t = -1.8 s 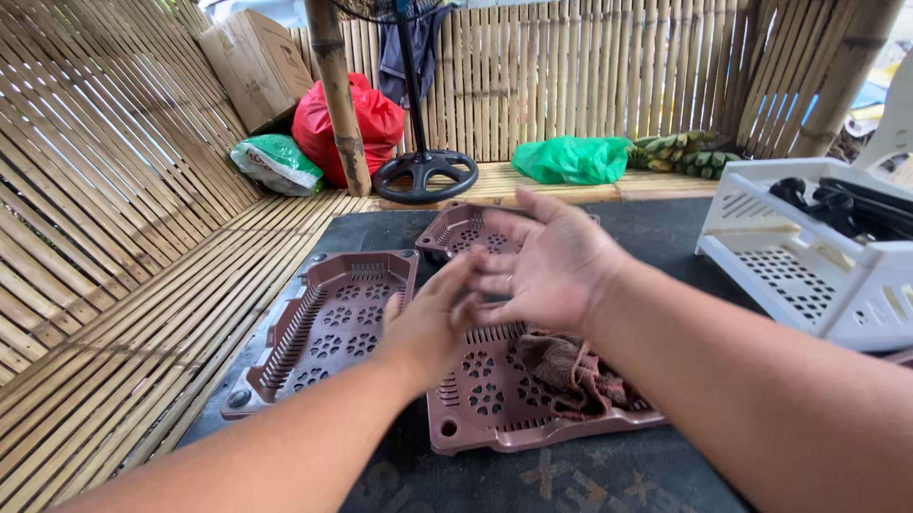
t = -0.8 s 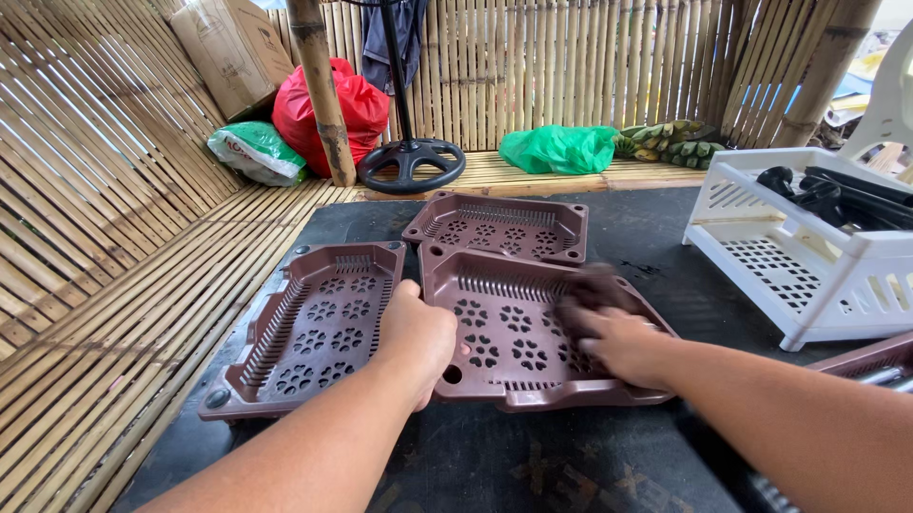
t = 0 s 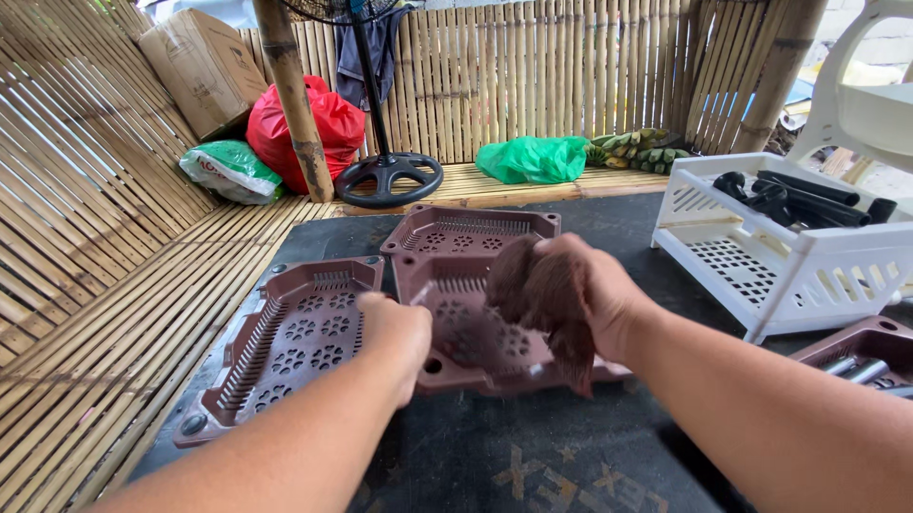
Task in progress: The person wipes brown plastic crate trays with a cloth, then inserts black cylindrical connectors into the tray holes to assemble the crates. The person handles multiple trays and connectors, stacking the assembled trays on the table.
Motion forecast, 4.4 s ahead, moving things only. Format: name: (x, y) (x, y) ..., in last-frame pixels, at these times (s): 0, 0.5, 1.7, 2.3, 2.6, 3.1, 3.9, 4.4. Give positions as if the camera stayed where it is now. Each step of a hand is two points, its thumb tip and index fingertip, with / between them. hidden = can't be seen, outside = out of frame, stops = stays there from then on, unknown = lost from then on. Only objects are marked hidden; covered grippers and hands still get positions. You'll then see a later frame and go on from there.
brown perforated plastic tray: (499, 325) (538, 370) (409, 284) (359, 340) (170, 478) (119, 495) (456, 402) (510, 402)
brown cloth: (542, 299) (586, 296) (450, 400) (555, 382) outside (394, 474) (603, 434) (682, 295)
left hand: (421, 318)/(395, 301) (456, 374)/(422, 373) (282, 343)/(281, 351) (213, 397)/(222, 402) outside outside (363, 434)/(348, 418) (453, 307)/(432, 312)
right hand: (543, 248)/(523, 268) (585, 260)/(588, 254) (472, 439)/(448, 405) (543, 421)/(539, 383) outside (431, 510)/(426, 467) (620, 370)/(612, 378) (688, 265)/(675, 260)

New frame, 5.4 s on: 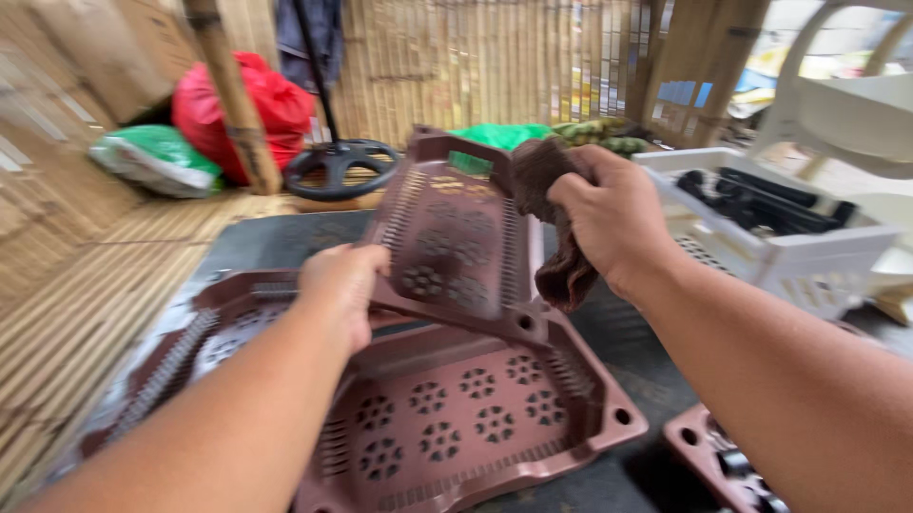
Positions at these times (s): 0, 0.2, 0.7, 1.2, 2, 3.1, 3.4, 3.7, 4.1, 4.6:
brown perforated plastic tray: (456, 239) (450, 253) (422, 294) (459, 287) (452, 284) (443, 245) (445, 249) (468, 280) (454, 276) (451, 266)
brown cloth: (549, 211) (398, 256) (357, 298) (494, 229) (481, 246) (440, 276) (403, 255) (439, 257) (441, 252) (407, 284)
left hand: (389, 263)/(394, 248) (366, 288)/(380, 257) (324, 336)/(339, 289) (366, 314)/(376, 272) (358, 312)/(368, 271) (351, 296)/(358, 279) (363, 289)/(364, 273) (380, 300)/(377, 269) (374, 297)/(373, 265) (369, 295)/(364, 269)
right hand: (554, 192)/(550, 185) (422, 308)/(394, 267) (407, 381)/(344, 348) (497, 217)/(495, 189) (464, 280)/(439, 235) (412, 198)/(399, 164) (408, 309)/(366, 274) (443, 273)/(409, 229) (458, 292)/(425, 264) (442, 315)/(401, 289)

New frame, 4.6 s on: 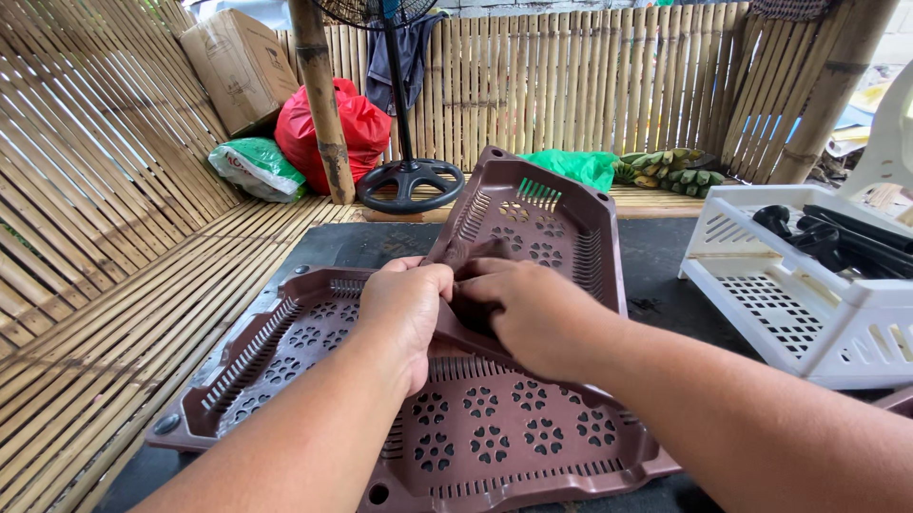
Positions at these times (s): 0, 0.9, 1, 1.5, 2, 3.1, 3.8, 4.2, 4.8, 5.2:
brown perforated plastic tray: (528, 268) (537, 276) (531, 273) (538, 273) (541, 269) (546, 281) (491, 246) (478, 233) (474, 235) (484, 240)
brown cloth: (482, 282) (519, 271) (478, 282) (487, 279) (512, 265) (542, 246) (550, 268) (695, 362) (695, 336) (695, 315)
left hand: (453, 284)/(448, 263) (457, 293)/(456, 268) (455, 290)/(455, 266) (457, 289)/(457, 268) (458, 282)/(456, 265) (463, 296)/(460, 267) (437, 260)/(425, 225) (407, 266)/(400, 227) (403, 268)/(407, 250) (396, 253)/(408, 263)
right hand: (513, 314)/(476, 286) (537, 302)/(523, 290) (518, 313)/(484, 292) (522, 301)/(497, 284) (529, 288)/(505, 275) (549, 272)/(526, 252) (603, 294)/(557, 291) (651, 306)/(643, 284) (538, 254)/(519, 267) (553, 268)/(537, 274)

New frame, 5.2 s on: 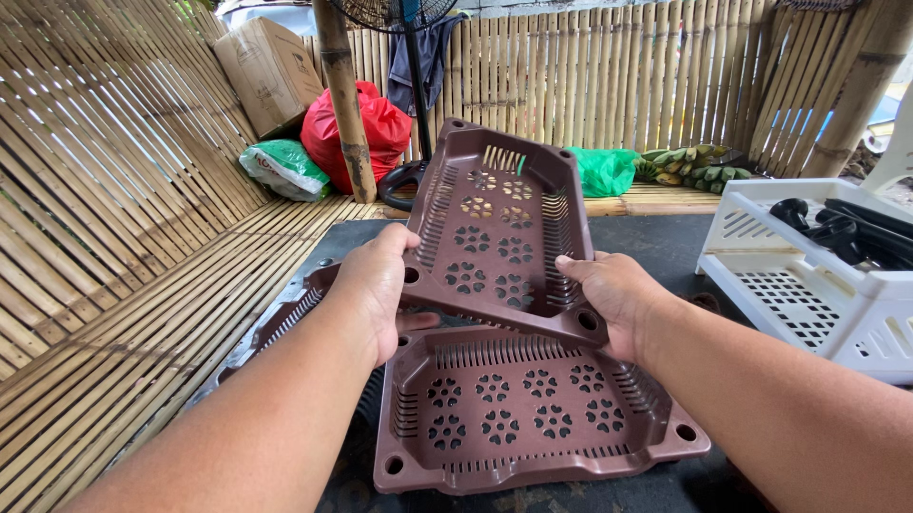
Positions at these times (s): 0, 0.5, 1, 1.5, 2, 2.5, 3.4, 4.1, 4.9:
brown perforated plastic tray: (496, 231) (521, 186) (507, 177) (490, 250) (506, 267) (516, 278) (557, 261) (546, 252) (593, 252)
left hand: (413, 242)/(423, 253) (498, 223)/(450, 193) (400, 172)/(405, 205) (479, 194)/(541, 217) (449, 202)/(474, 216) (470, 219)/(460, 235) (516, 239)/(505, 248) (515, 207)/(471, 186) (421, 331)/(422, 330)
right hand: (564, 259)/(549, 265) (601, 233)/(600, 174) (597, 272)/(540, 151) (621, 302)/(535, 180) (621, 307)/(564, 203) (622, 316)/(566, 237) (672, 290)/(642, 225) (641, 299)/(604, 178) (695, 268)/(678, 265)

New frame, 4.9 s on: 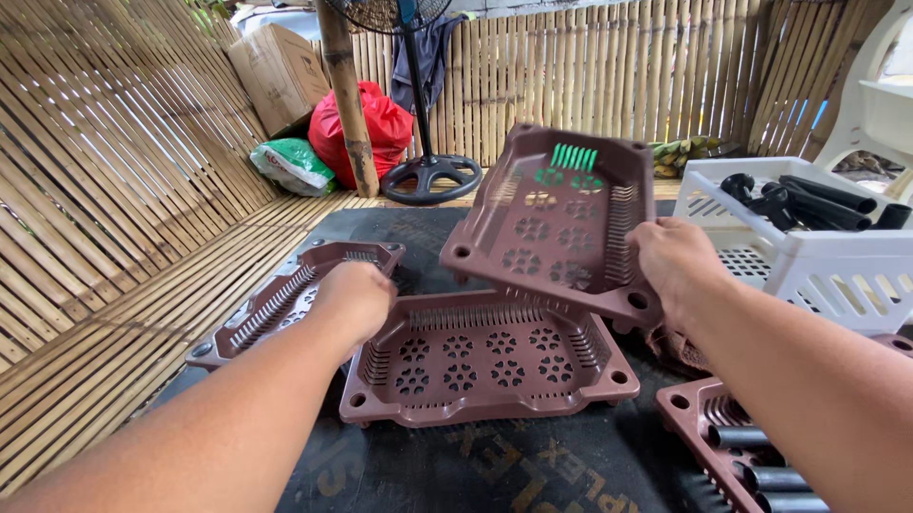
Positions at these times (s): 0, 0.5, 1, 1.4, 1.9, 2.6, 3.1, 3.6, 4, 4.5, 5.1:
brown perforated plastic tray: (556, 228) (492, 233) (310, 284) (335, 287) (303, 296) stops
black cylindrical connector: hidden hidden hidden hidden hidden hidden (778, 412) (815, 423) (810, 432) (827, 322) (707, 295)
black cylindrical connector: hidden hidden hidden hidden hidden hidden (797, 462) (797, 462) (807, 469) (769, 402) (532, 308)
left hand: (389, 295)/(391, 294) (369, 248)/(385, 272) (249, 307)/(267, 314) (260, 296)/(190, 293) (249, 278)/(203, 250) (417, 271)/(434, 258) (694, 339)/(683, 344) (801, 498)/(743, 416) (768, 478)/(730, 410) (748, 425)/(707, 401) (539, 263)/(533, 263)
right hand: (631, 233)/(619, 232) (523, 251)/(522, 251) (435, 282)/(433, 283) (417, 304)/(425, 303) (422, 283)/(430, 282) (498, 295)/(508, 319) (835, 427)/(783, 392) (875, 459)/(819, 410) (866, 470)/(819, 416) (823, 347)/(815, 320) (686, 266)/(682, 302)

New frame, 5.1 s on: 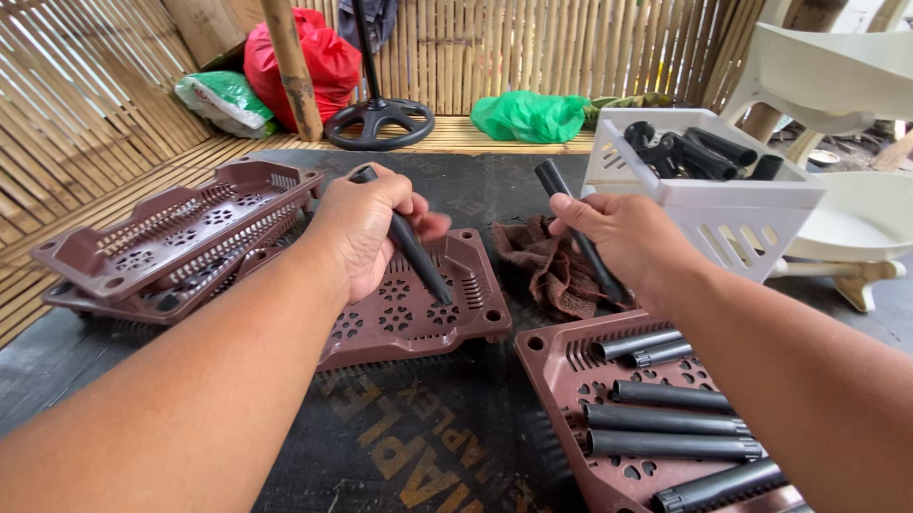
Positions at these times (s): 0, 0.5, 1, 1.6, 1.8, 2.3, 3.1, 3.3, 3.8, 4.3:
brown perforated plastic tray: (378, 302) (350, 300) (352, 296) (357, 286) (357, 286) (378, 261) (373, 257) (370, 290) (374, 299) (376, 300)
black cylindrical connector: (582, 232) (551, 247) (554, 250) (619, 268) (625, 287) (622, 266) (580, 236) (572, 263) (566, 284) (598, 320)
black cylindrical connector: (404, 237) (440, 303) (450, 315) (504, 263) (594, 312) (600, 280) (561, 254) (555, 276) (548, 299) (588, 334)
left hand: (414, 191)/(408, 191) (447, 351)/(437, 312) (450, 358)/(446, 312) (544, 207)/(537, 227) (594, 201)/(607, 252) (400, 272)/(394, 265) (380, 279)/(393, 253) (395, 346)/(398, 314) (393, 367)/(396, 340) (424, 364)/(421, 328)
right hand: (561, 202)/(561, 240) (539, 232)/(559, 220) (537, 245)/(555, 238) (591, 239)/(586, 251) (570, 290)/(569, 280) (579, 274)/(593, 258) (540, 250)/(550, 234) (528, 269)/(542, 254) (523, 295)/(533, 277) (562, 332)/(553, 324)

